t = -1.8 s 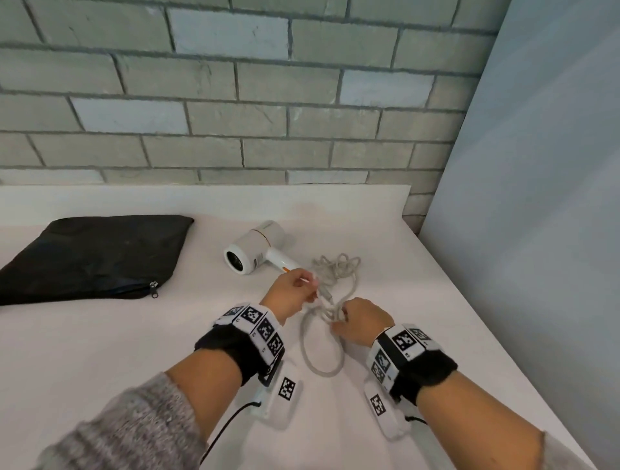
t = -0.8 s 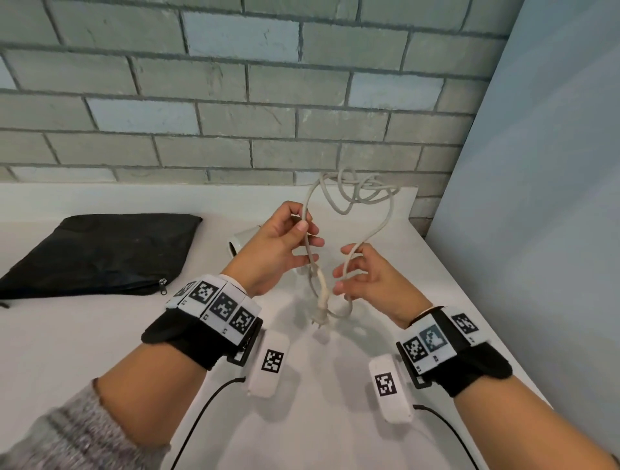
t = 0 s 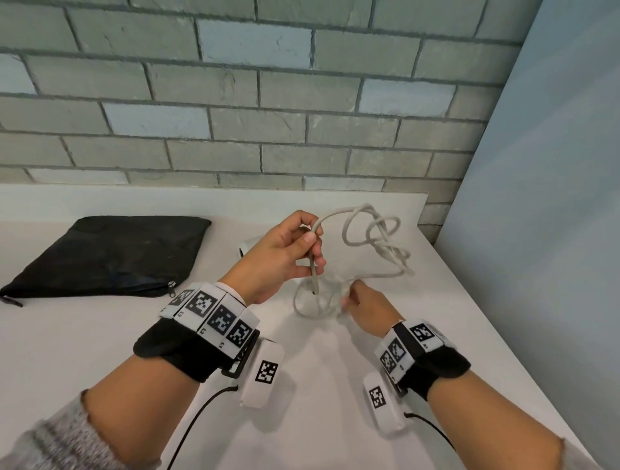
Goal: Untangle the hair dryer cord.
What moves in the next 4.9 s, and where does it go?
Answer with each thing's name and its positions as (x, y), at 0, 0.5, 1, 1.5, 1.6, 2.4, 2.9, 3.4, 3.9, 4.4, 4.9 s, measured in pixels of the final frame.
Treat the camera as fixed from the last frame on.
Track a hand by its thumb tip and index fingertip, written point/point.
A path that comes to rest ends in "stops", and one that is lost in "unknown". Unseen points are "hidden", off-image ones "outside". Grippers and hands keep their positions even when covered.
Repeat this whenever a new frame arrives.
grey hair dryer cord: (370, 237) (362, 238) (337, 200) (348, 227) (342, 225) (329, 247) (320, 252) (331, 277) (322, 286) (341, 297) (348, 293)
left hand: (316, 235)/(323, 237) (309, 229)/(316, 229) (260, 222)/(266, 222) (325, 244)/(315, 218) (334, 233)/(333, 218) (296, 234)/(316, 211) (304, 211)/(312, 219) (308, 216)/(320, 165) (238, 130)/(250, 147) (231, 133)/(244, 152) (316, 279)/(314, 292)
right hand: (343, 294)/(347, 297) (328, 298)/(318, 255) (395, 238)/(398, 234) (400, 199)/(392, 180) (394, 202)/(383, 181) (370, 235)/(371, 235) (361, 247)/(356, 254) (359, 251)/(377, 252) (360, 282)/(377, 275) (374, 258)/(370, 272) (383, 254)/(365, 248)

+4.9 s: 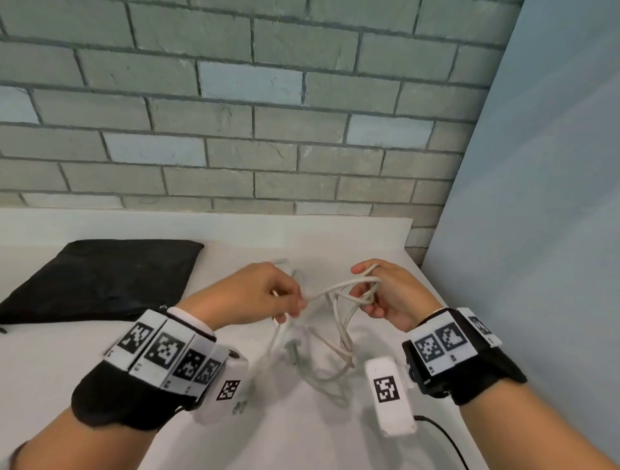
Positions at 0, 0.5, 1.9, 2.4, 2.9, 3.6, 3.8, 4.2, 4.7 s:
grey hair dryer cord: (337, 315) (329, 321) (315, 305) (312, 325) (302, 315) (304, 299) (312, 309) (315, 301) (312, 293)
left hand: (307, 301)/(305, 314) (324, 296)/(329, 292) (272, 251)/(278, 268) (289, 255)/(291, 276) (264, 255)/(274, 262) (266, 258)/(268, 264) (292, 263)/(272, 216) (309, 277)/(303, 283) (293, 254)/(291, 269)
right hand: (370, 277)/(353, 271) (358, 258)/(355, 247) (387, 264)/(389, 241) (329, 238)/(327, 241) (454, 192)/(445, 194) (319, 310)/(323, 321) (326, 306)/(326, 303) (354, 283)/(342, 285) (372, 279)/(389, 255)

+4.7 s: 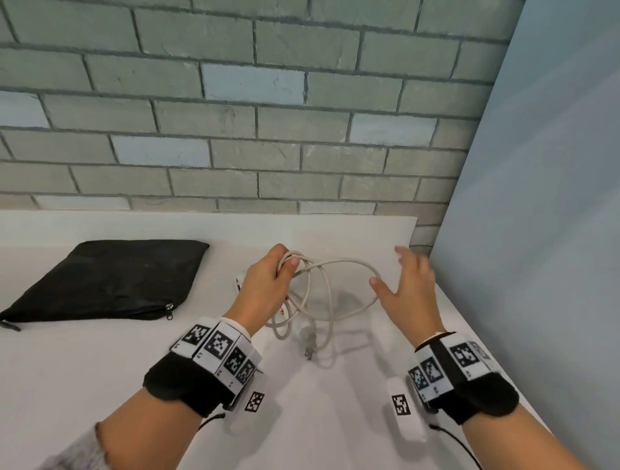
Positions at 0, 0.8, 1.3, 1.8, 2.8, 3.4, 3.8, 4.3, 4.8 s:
grey hair dryer cord: (315, 291) (308, 281) (313, 299) (329, 281) (325, 292) (327, 266) (330, 259) (323, 283) (329, 280)
left hand: (295, 253)/(293, 268) (291, 255)/(293, 268) (312, 254)/(312, 268) (283, 265)/(285, 278) (315, 274)/(317, 279) (267, 234)/(273, 229) (273, 241)/(283, 237) (269, 232)/(273, 241) (276, 237)/(285, 253)
right hand: (375, 277)/(391, 253) (426, 231)/(418, 234) (320, 278)/(309, 249) (457, 172)/(451, 178) (328, 276)/(347, 265) (383, 284)/(394, 283) (400, 244)/(399, 244) (353, 301)/(356, 308) (396, 233)/(394, 256)

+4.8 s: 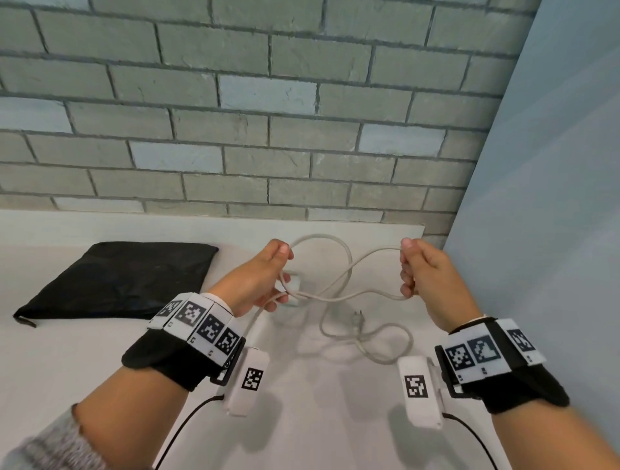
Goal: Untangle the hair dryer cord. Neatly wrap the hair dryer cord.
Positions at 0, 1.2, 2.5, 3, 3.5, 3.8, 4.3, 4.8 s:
white hair dryer: (283, 294) (269, 285) (288, 289) (271, 343) (271, 350) (256, 343) (260, 359) (241, 355)
grey hair dryer cord: (337, 286) (335, 246) (331, 208) (340, 194) (330, 340) (327, 337) (298, 306) (336, 282)
left hand: (286, 242)/(294, 257) (189, 184)/(201, 185) (300, 278)/(310, 285) (276, 216)/(292, 233) (292, 231)/(308, 207) (291, 227)/(296, 257) (280, 201)/(286, 172) (309, 221)/(347, 222)
right hand: (404, 241)/(402, 264) (423, 287)/(431, 287) (386, 136)/(366, 133) (358, 239)/(357, 247) (292, 301)/(283, 282) (298, 293)/(274, 281) (296, 307)/(278, 298) (314, 232)/(315, 231)

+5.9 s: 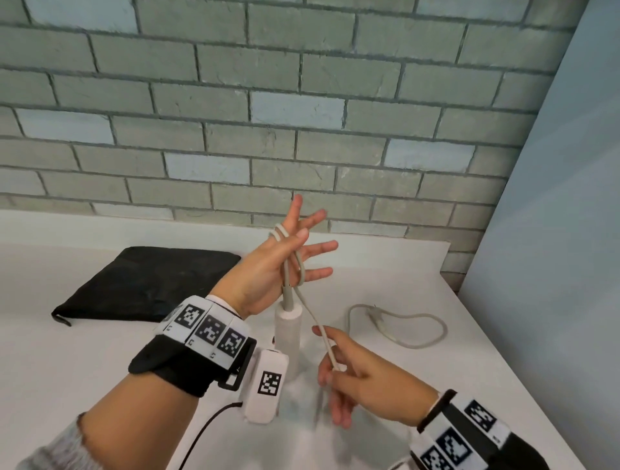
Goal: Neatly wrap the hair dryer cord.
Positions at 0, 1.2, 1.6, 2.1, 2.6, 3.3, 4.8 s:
white hair dryer: (291, 354) (298, 354) (288, 357) (283, 367) (304, 364) (284, 360) (310, 376)
grey hair dryer cord: (310, 305) (309, 271) (289, 253) (297, 246) (326, 263) (280, 245) (338, 268)
left hand: (308, 228)/(306, 190) (340, 249)/(354, 210) (304, 224)/(295, 178) (329, 227)/(333, 186) (340, 234)/(380, 259) (295, 207)/(307, 187) (332, 239)/(333, 261)
right hand: (323, 370)/(308, 336) (311, 297)/(301, 276) (321, 316)/(314, 300) (328, 280)/(321, 279) (344, 213)/(328, 223) (315, 354)/(306, 325) (352, 240)/(341, 240)

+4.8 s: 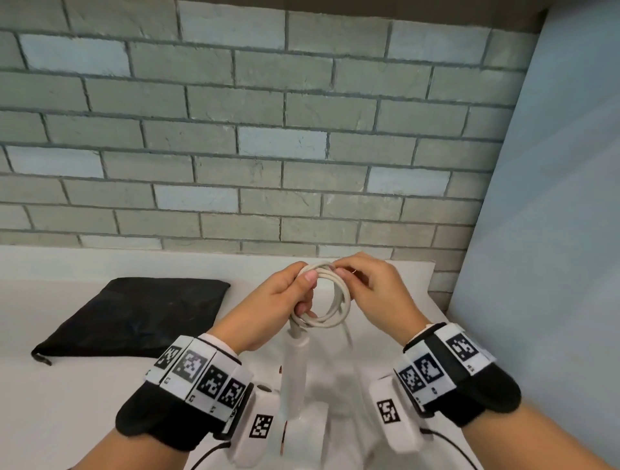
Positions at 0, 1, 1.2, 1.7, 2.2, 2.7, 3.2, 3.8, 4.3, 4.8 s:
white hair dryer: (298, 407) (301, 400) (294, 394) (287, 389) (280, 394) (293, 392) (305, 382) (303, 384) (310, 390) (305, 378)
grey hair dryer cord: (324, 296) (320, 280) (311, 275) (303, 272) (285, 267) (305, 276) (306, 276) (315, 279) (315, 275) (303, 268)
left hand: (316, 268)/(318, 289) (310, 258)/(313, 271) (300, 252)/(299, 266) (288, 247)/(284, 250) (268, 245)/(271, 250) (289, 249)/(295, 262) (292, 255)/(303, 268) (299, 253)/(310, 262) (292, 248)/(300, 261) (281, 242)/(292, 244)
right hand: (336, 268)/(326, 267) (338, 289)/(336, 271) (353, 294)/(351, 292) (392, 279)/(397, 301) (408, 279)/(407, 294) (331, 291)/(323, 286) (330, 273)/(312, 276) (313, 276)/(304, 268) (335, 296)/(329, 297) (367, 315)/(355, 331)

